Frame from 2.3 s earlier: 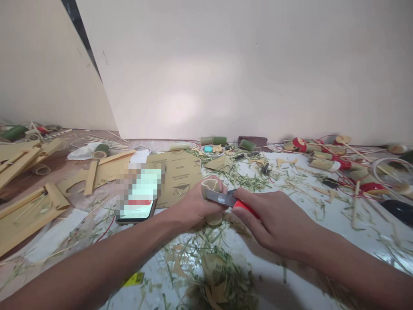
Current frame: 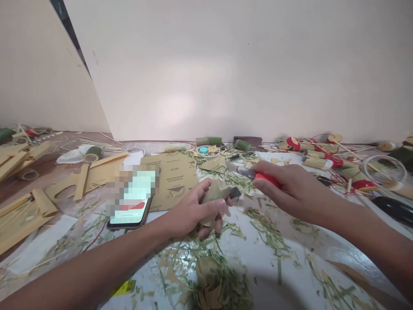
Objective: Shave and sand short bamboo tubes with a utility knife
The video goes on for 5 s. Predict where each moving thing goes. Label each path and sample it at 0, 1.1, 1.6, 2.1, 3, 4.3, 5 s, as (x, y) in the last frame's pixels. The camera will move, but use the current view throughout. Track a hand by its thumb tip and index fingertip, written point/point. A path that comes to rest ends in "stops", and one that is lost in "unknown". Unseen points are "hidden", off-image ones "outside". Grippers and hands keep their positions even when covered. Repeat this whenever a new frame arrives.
red utility knife: (269, 181) (289, 159) (256, 199) (250, 195) (250, 197) (251, 205) (298, 149)
left hand: (227, 200)/(226, 201) (232, 209)/(227, 206) (229, 210)/(223, 203) (226, 207)/(224, 202) (228, 207)/(225, 208) (224, 221)/(218, 219) (228, 219)/(218, 219)
right hand: (250, 181)/(260, 188) (271, 160)/(278, 166) (242, 207)/(251, 206) (241, 200)/(250, 197) (237, 208)/(248, 202) (238, 215)/(253, 214) (287, 145)/(290, 152)

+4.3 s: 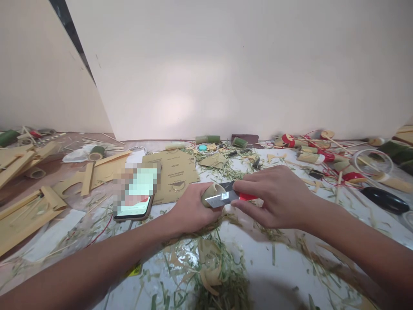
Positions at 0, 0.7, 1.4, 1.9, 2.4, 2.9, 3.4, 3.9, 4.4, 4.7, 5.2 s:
short peeled bamboo tube: (211, 197) (213, 197) (207, 191) (211, 177) (213, 179) (221, 187) stops
red utility knife: (248, 198) (292, 145) (283, 179) stops
small folded black sandpaper: (230, 185) (230, 185) (230, 185) (233, 153) (224, 174) (233, 169) (226, 176) (222, 174) stops
left hand: (221, 208)/(216, 207) (225, 206)/(216, 207) (220, 197)/(217, 196) (228, 184)/(224, 180) (230, 184)/(225, 177) (227, 194)/(222, 182) (224, 190)/(216, 192) (223, 189)/(216, 190) (223, 193)/(214, 188) stops
right hand: (233, 201)/(248, 201) (278, 138)/(281, 146) (263, 200)/(250, 183) (233, 158)/(238, 157) (221, 174)/(222, 172) (231, 168)/(233, 171) (227, 179)/(231, 182) (224, 176)/(228, 180) (223, 175)/(227, 179) (220, 174)/(225, 178) (221, 172)/(227, 175)

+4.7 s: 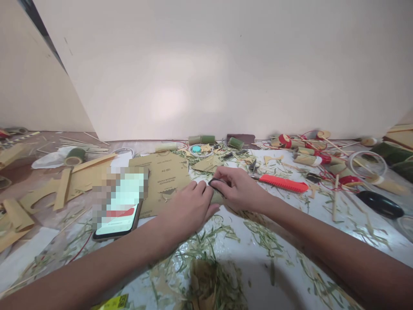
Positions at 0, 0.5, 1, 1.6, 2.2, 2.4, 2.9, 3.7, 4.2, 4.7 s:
small folded black sandpaper: (215, 183) (218, 183) (221, 185) (219, 184) (214, 180) (219, 185) (222, 192) (221, 191) (222, 183) (218, 184)

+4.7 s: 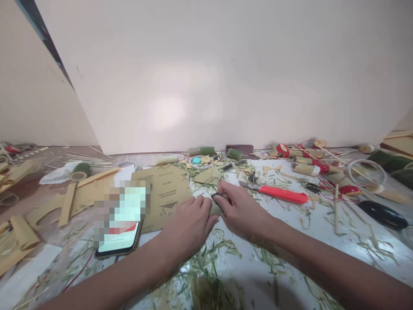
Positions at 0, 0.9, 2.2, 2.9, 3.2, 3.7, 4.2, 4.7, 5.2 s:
short peeled bamboo tube: (215, 208) (209, 208) (203, 208) (206, 224) stops
red utility knife: (279, 194) (279, 194) (273, 190) (247, 218) (246, 218) (245, 221) (262, 236) (246, 221) (245, 220)
small folded black sandpaper: (217, 198) (235, 208) stops
left hand: (216, 217)/(208, 214) (220, 215)/(214, 200) (217, 213)/(211, 212) (223, 236)/(220, 230) (222, 236)/(215, 233) (225, 245)/(215, 242) (225, 241)/(217, 236) (226, 243)/(221, 234) (226, 242)/(218, 237)
right hand: (217, 197)/(224, 203) (220, 216)/(218, 215) (262, 189)/(268, 193) (228, 217)/(241, 229) (229, 215)/(239, 225) (229, 222)/(237, 231) (232, 215)/(250, 236) (229, 220)/(244, 232) (228, 218)/(243, 231)

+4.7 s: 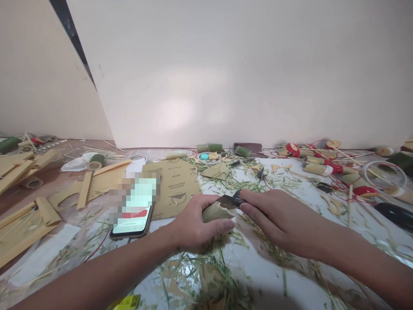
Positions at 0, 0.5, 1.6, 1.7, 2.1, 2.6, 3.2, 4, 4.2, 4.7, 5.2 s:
short peeled bamboo tube: (217, 213) (217, 212) (219, 208) (217, 206) (216, 199) (222, 202) stops
red utility knife: (256, 209) (255, 208) (278, 191) (281, 194) (282, 196) (285, 200) stops
small folded black sandpaper: (244, 200) (244, 200) (244, 200) (244, 200) (242, 198) (237, 194) (232, 201) (227, 198) (228, 198) (236, 202) (234, 208)
left hand: (237, 225)/(231, 220) (237, 224)/(228, 222) (238, 220)/(224, 216) (237, 216)/(223, 213) (228, 208)/(223, 199) (235, 215)/(231, 202) (231, 214)/(227, 207) (230, 214)/(229, 201) (231, 214)/(228, 201) (231, 214)/(229, 195) (229, 215)/(229, 194)
right hand: (240, 206)/(254, 219) (239, 204)/(254, 218) (252, 180)/(265, 185) (255, 183)/(264, 183) (244, 202)/(244, 200) (240, 189)/(238, 190) (232, 198)/(234, 201) (230, 196)/(231, 200) (229, 196)/(230, 202) (238, 201)/(239, 202) (232, 202)/(236, 203)

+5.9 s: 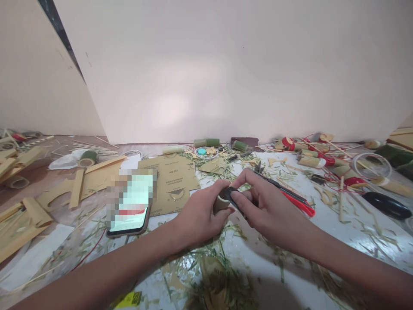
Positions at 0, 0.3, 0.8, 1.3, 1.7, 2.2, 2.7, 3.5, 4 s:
short peeled bamboo tube: (222, 201) (219, 197) (210, 198) (213, 201) (212, 195) (217, 196) (216, 192) stops
small folded black sandpaper: (229, 195) (240, 189) (239, 185) (240, 195) (241, 174) (249, 178) (230, 184) (230, 188) (226, 187)
left hand: (229, 210)/(232, 193) (231, 207)/(227, 187) (232, 195)/(231, 194) (232, 200)/(230, 203) (233, 200)/(223, 185) (232, 203)/(229, 194) stops
right hand: (232, 194)/(235, 195) (233, 185)/(236, 189) (237, 185)/(242, 184) (236, 188)/(235, 197) (235, 175)/(241, 186) (246, 168)/(251, 180) (232, 185)/(232, 188) (230, 192)/(231, 196) (230, 189)/(233, 195)

